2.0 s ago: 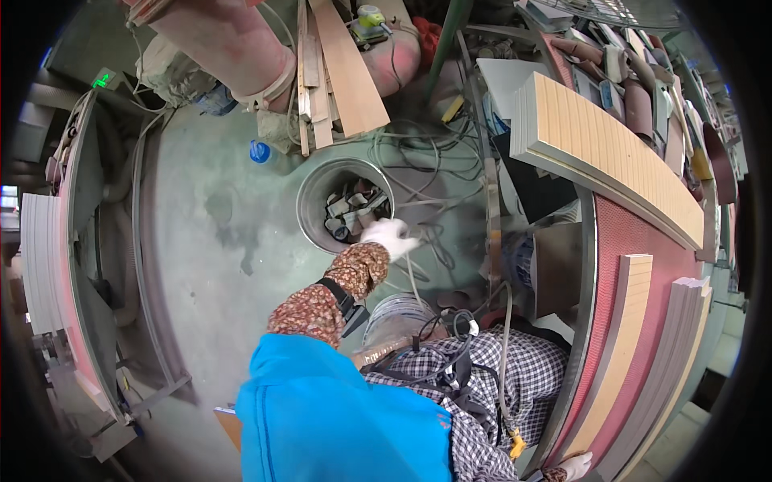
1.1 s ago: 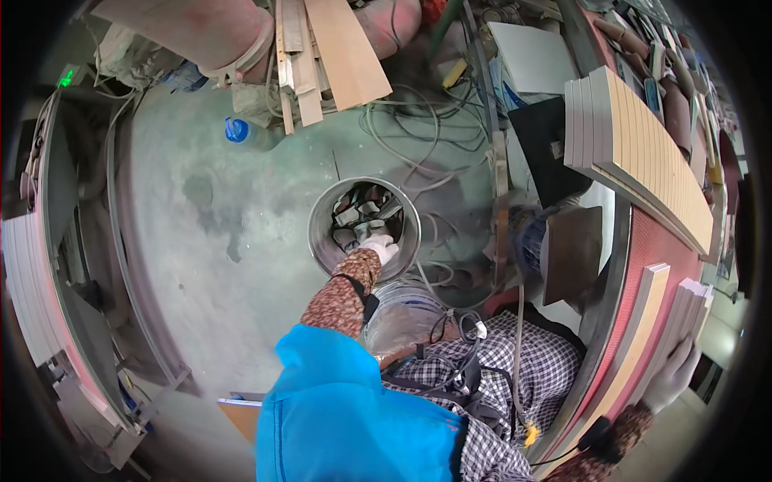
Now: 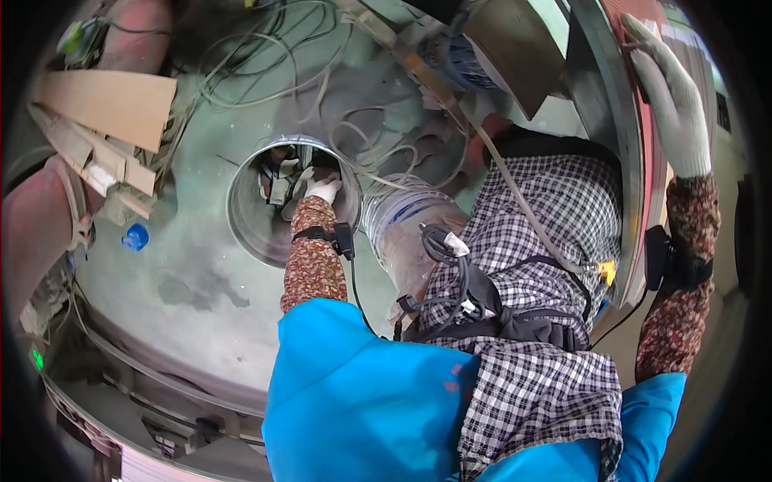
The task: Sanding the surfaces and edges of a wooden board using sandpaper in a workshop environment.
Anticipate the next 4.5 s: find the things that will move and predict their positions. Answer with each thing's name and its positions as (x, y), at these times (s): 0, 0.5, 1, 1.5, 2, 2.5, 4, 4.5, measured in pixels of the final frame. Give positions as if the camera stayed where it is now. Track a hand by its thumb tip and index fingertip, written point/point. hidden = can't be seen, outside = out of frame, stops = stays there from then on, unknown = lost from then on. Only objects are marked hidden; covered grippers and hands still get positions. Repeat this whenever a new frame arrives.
large curled sandpaper sheet: (306, 184) (333, 177) (304, 186) (326, 221) (486, 230) (538, 139) (607, 149) (614, 137)
small folded sandpaper piece: hidden hidden hidden (536, 151) (519, 177) (545, 134) (613, 204) (634, 190)
left hand: (336, 180)/(330, 179) (354, 179)/(345, 175) (286, 204)/(273, 198) (276, 255)/(266, 203) (459, 303)/(459, 292) (571, 205)/(534, 48) (601, 92)/(589, 65) (597, 74)/(579, 50)
right hand: (643, 61)/(631, 26) (656, 76)/(648, 49) unknown

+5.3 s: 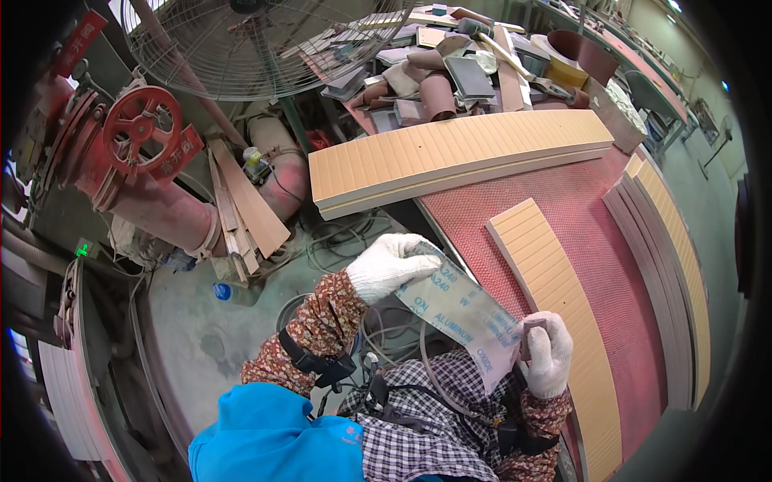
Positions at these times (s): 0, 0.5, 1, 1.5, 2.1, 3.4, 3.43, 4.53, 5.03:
large curled sandpaper sheet: (463, 313) (463, 315) (464, 314) (465, 313) (461, 309) (483, 317) (482, 316) (482, 324) (483, 323)
small folded sandpaper piece: (531, 330) (534, 330) (535, 332) (536, 332) (532, 330) (544, 344) stops
left hand: (438, 263)/(441, 261) (439, 255)/(441, 262) (437, 247)/(441, 259) (437, 250)/(438, 261) (438, 253)/(436, 264) (466, 254)/(464, 257) (466, 253)/(464, 256) (465, 255)/(463, 265) (466, 256)/(464, 263)
right hand: (532, 328)/(523, 324) (539, 326)/(529, 326) (539, 327)/(528, 328) (540, 326)/(528, 330) (536, 327)/(525, 331) (545, 345)/(536, 343) stops

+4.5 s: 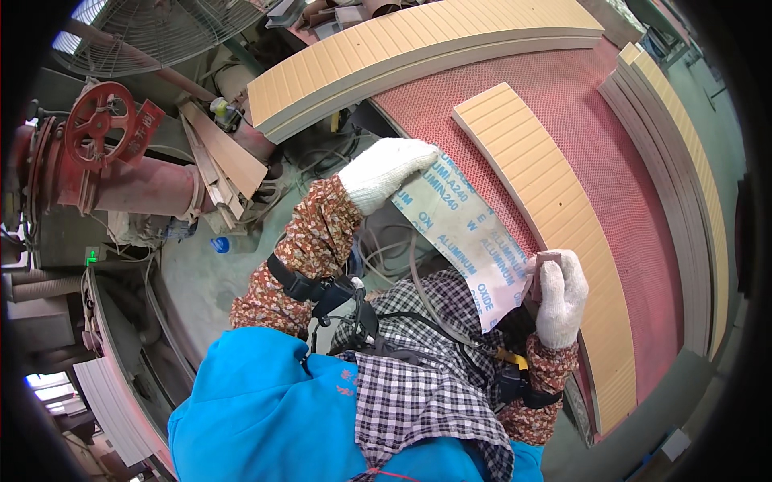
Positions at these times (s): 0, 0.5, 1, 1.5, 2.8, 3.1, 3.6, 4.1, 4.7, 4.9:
large curled sandpaper sheet: (466, 234) (468, 233) (466, 227) (466, 225) (420, 180) (419, 177) (413, 177) (407, 175) (415, 165) (417, 161)
left hand: (433, 153)/(437, 166) (435, 153)/(439, 164) (442, 162)/(439, 174) (438, 166)/(435, 177) (392, 188)/(387, 175) (383, 192)/(373, 180) (375, 182)/(364, 176) (370, 169)/(366, 166) (389, 152)/(388, 121) (387, 151)/(386, 125)
right hand: (547, 261)/(538, 260) (547, 261)/(537, 261) (548, 260)/(537, 262) (543, 260)/(533, 256) (534, 264)/(528, 251) (533, 261)/(527, 249) (535, 263)/(528, 252) stops

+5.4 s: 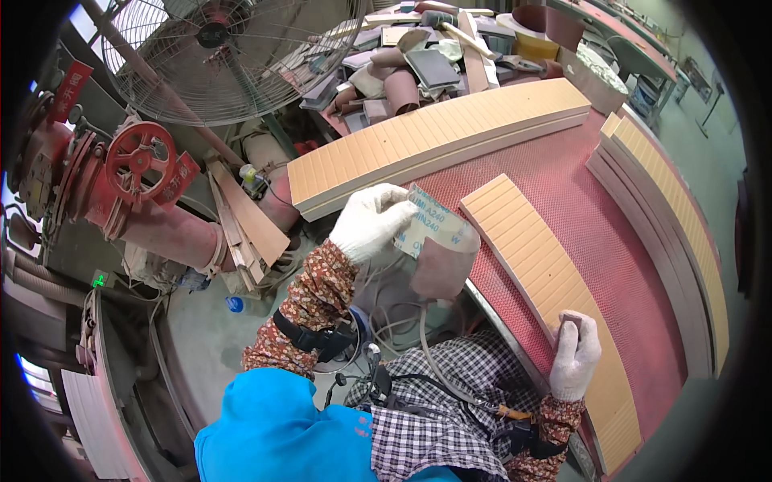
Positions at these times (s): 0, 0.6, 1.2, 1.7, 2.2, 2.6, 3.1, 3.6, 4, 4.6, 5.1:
large curled sandpaper sheet: (440, 243) (440, 46) (453, 46) (453, 46) hidden hidden hidden hidden hidden hidden hidden
small folded sandpaper piece: (568, 323) (577, 334) (572, 345) (589, 342) (440, 430) outside (542, 466) (568, 451) (581, 447) (588, 434) (589, 431)
grooved wooden board: (560, 301) (560, 301) (560, 301) (573, 316) (579, 321) (574, 316) (575, 328) (590, 348) (591, 361) stops
left hand: (413, 209)/(414, 203) (397, 47)/(404, 50) (481, 77)/(476, 86) (556, 311)/(572, 278) (563, 362)/(599, 326) (562, 368)/(604, 328) (558, 361)/(598, 327) (557, 354)/(603, 320) (549, 355)/(599, 318) (560, 369)/(608, 326) (561, 371)/(608, 328)
right hand: (569, 324)/(565, 317) (577, 333)/(571, 333) (576, 341)/(570, 342) (595, 333)/(583, 346) (511, 375)/(507, 373) (516, 448)/(513, 453) (597, 466)/(585, 466) (582, 445)/(569, 455) (581, 447)/(573, 457) (586, 432)/(583, 443) (586, 431)/(583, 441)

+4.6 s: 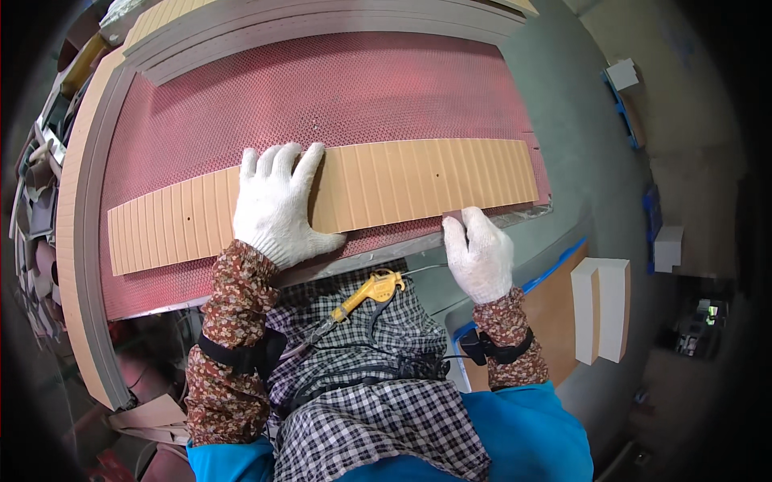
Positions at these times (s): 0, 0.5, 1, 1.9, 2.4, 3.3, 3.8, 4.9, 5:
right hand: (448, 221)/(462, 229) (447, 220)/(459, 227) (429, 127)/(442, 134) (430, 135)/(442, 139) (432, 128)/(443, 133) (437, 217)/(449, 222) (419, 129)/(432, 133) (435, 231)/(443, 232) (436, 232)/(445, 233)

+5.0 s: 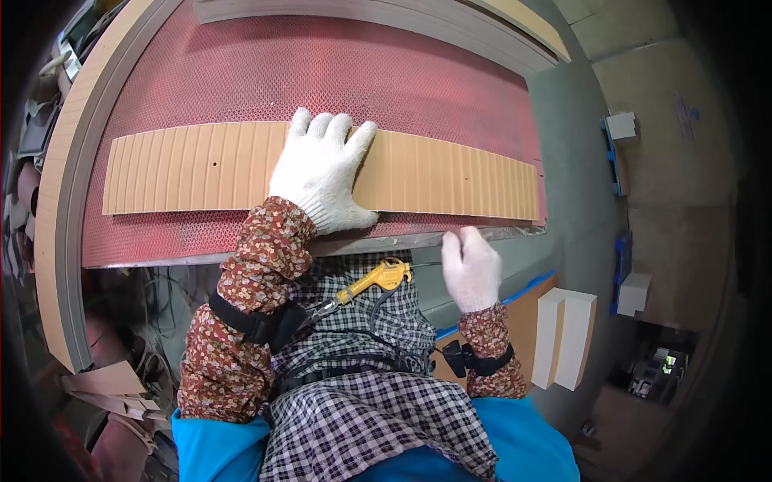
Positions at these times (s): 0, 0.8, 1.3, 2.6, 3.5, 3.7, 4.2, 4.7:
small folded sandpaper piece: hidden hidden (446, 216) (439, 215) (436, 201) (438, 206) (435, 211) (432, 216)
right hand: (451, 232)/(457, 235) (442, 134)/(451, 139) (443, 216)/(450, 220) (435, 218)/(442, 221) (432, 201)/(437, 201) (434, 205)/(439, 207) (431, 144)/(440, 151) (427, 219)/(435, 223)

